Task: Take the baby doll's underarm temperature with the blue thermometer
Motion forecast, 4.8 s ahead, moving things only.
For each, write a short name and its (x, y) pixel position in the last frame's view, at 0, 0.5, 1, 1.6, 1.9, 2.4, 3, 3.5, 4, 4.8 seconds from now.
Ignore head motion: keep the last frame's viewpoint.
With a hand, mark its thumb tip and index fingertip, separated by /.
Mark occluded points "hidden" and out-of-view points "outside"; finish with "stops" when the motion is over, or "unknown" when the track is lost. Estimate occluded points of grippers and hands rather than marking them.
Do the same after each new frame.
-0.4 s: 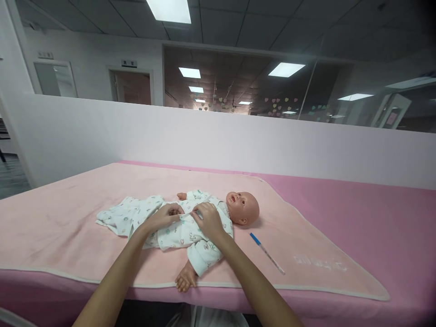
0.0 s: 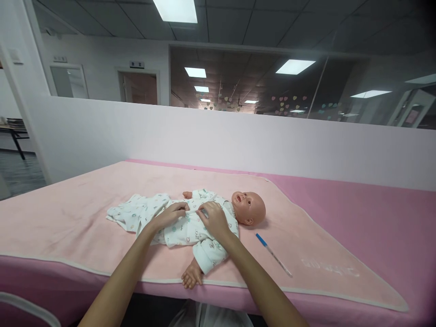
thermometer with blue end: (273, 254) (273, 254) (263, 242) (218, 196) (229, 214) (251, 247) (254, 238) stops
left hand: (187, 213)/(188, 214) (194, 218)/(191, 218) (226, 213)/(229, 208) (206, 192)/(208, 192) (199, 188)/(203, 188) (209, 193)/(212, 191) (227, 206)/(224, 209) (222, 204)/(223, 204) (220, 205)/(221, 205) (219, 206)/(220, 207)
right hand: (199, 211)/(199, 213) (243, 226)/(244, 213) (265, 247)/(261, 247) (222, 186)/(215, 192) (235, 175)/(220, 194) (241, 242)/(235, 247) (246, 217)/(231, 214) (225, 205)/(216, 199) (226, 208)/(220, 199) (226, 209)/(217, 201)

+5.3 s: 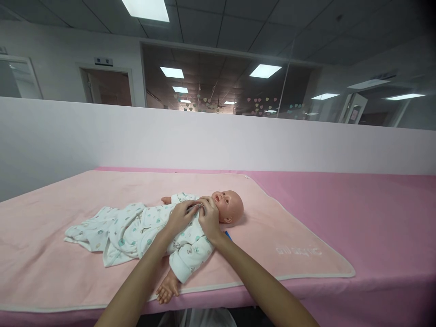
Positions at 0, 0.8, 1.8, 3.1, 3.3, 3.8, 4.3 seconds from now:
left hand: (198, 206)/(202, 206) (196, 206)/(198, 207) (178, 209)/(182, 211) (182, 214)/(183, 215) stops
right hand: (204, 209)/(194, 203) (204, 211)/(194, 209) (201, 210)/(194, 209) (187, 215)/(184, 215) stops

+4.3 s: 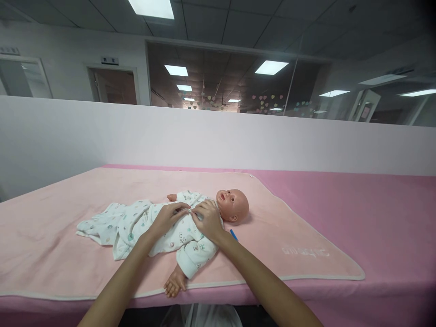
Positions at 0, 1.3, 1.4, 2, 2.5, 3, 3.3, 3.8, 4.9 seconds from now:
thermometer with blue end: (235, 237) (235, 237) (235, 237) (235, 237) (235, 237) (235, 237) (245, 256) (229, 224) hidden
left hand: (189, 210)/(191, 211) (173, 218)/(174, 222) (174, 218)/(174, 221) (173, 222)/(174, 225) (166, 223)/(171, 226) (170, 221)/(174, 221) (187, 196)/(194, 194) (207, 210)/(208, 201) (184, 200)/(186, 187)
right hand: (193, 212)/(191, 215) (197, 209)/(195, 211) (197, 209)/(195, 211) (199, 216)/(194, 209) (242, 260)/(245, 250) (244, 261)/(246, 254) (259, 257)/(257, 261) (251, 230)/(249, 228) (208, 200)/(202, 200)

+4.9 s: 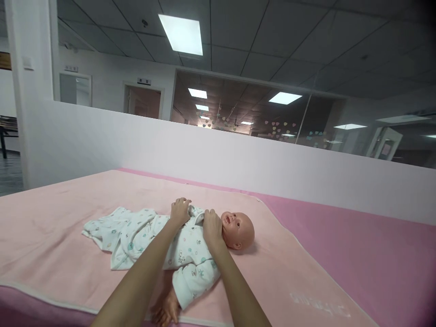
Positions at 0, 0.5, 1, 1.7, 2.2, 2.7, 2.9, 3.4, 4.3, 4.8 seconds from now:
left hand: (187, 215)/(191, 202) (187, 218)/(186, 215) (190, 217)/(186, 211) stops
right hand: (212, 219)/(206, 218) (212, 220)/(206, 220) (236, 207)/(235, 212) (246, 214)/(245, 205) (245, 213)/(239, 212) (244, 214)/(238, 216) (244, 213)/(240, 210) (244, 213)/(240, 214) stops

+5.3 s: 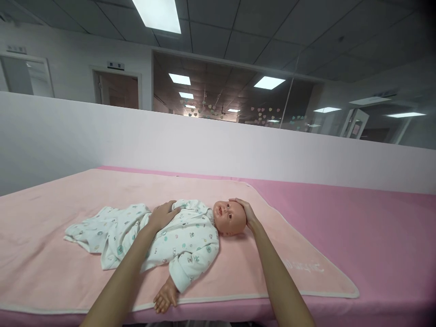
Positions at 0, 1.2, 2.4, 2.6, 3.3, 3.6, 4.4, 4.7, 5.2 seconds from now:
thermometer with blue end: hidden hidden hidden hidden hidden hidden hidden (202, 206) (194, 195)
left hand: (179, 208)/(177, 203) (179, 208)/(177, 203) (180, 208)/(178, 203) (180, 207)/(178, 203) (184, 203)/(181, 195) (206, 215)/(207, 212) (195, 199)/(195, 197) (197, 201)/(200, 205) (181, 192)/(187, 198)
right hand: (234, 200)/(230, 201) (235, 199)/(230, 201) (235, 199)/(228, 201) (235, 199)/(229, 199) (236, 197)/(232, 200) (228, 201)/(224, 205) (198, 209)/(195, 211) (207, 201)/(207, 209) (210, 195)/(208, 200)

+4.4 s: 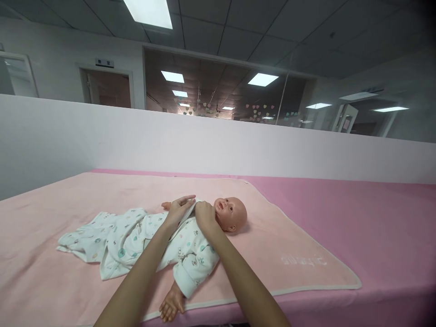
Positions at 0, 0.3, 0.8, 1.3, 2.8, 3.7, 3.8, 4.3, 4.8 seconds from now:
thermometer with blue end: hidden (206, 206) (199, 197) (191, 199) (247, 260) stops
left hand: (196, 199)/(196, 197) (200, 201)/(203, 205) (183, 193)/(189, 198) (182, 199)/(189, 196) (200, 209)/(206, 209) (201, 211)/(206, 208) (201, 211)/(206, 209) stops
right hand: (200, 209)/(196, 211) (210, 201)/(209, 209) (213, 194)/(211, 200) (201, 191)/(196, 195) (215, 217)/(207, 215) (207, 214)/(204, 208) (207, 214)/(203, 209) (207, 214)/(204, 213) (208, 216)/(204, 214)

